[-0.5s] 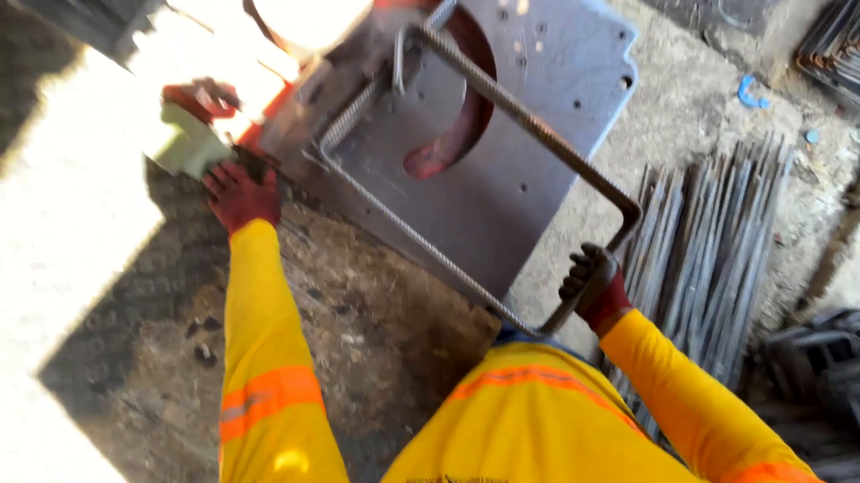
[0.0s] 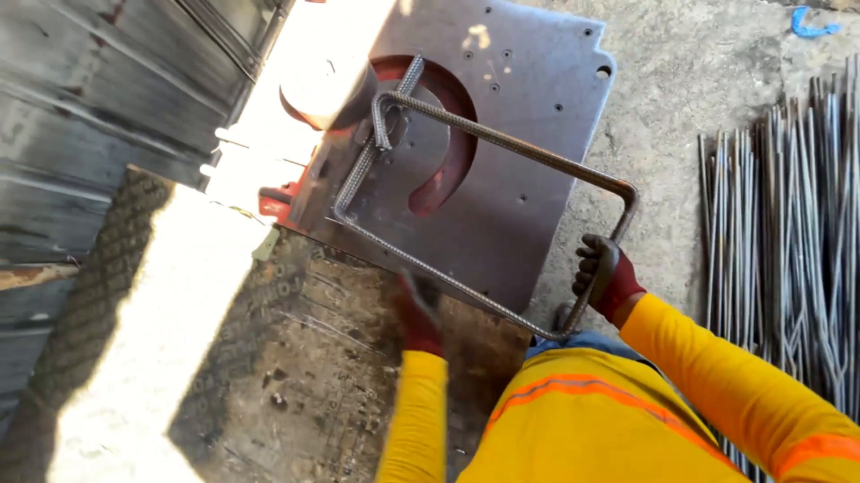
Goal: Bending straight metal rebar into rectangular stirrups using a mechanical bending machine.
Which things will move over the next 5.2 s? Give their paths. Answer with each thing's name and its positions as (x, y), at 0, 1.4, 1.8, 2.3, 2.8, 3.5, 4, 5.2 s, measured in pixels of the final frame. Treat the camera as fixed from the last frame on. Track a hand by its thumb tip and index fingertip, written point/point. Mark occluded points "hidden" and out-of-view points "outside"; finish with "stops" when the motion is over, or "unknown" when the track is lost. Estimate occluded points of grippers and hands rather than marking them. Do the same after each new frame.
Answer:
bunch of rectangular rebar stirrups: (484, 211) (490, 223) (502, 207) (499, 208) (487, 201) (477, 195) (493, 189) outside
left hand: (393, 279)/(404, 264) (505, 289)/(517, 306) (514, 295)/(544, 296) (504, 290)/(530, 289) (514, 291)/(521, 296) (526, 287)/(508, 297) (533, 272)/(538, 282) outside
right hand: (585, 239)/(582, 251) (593, 240)/(602, 259) (636, 163)/(617, 196) (587, 142)/(580, 174) (581, 142)/(579, 176) (577, 141)/(576, 174) (571, 126)/(571, 155) outside

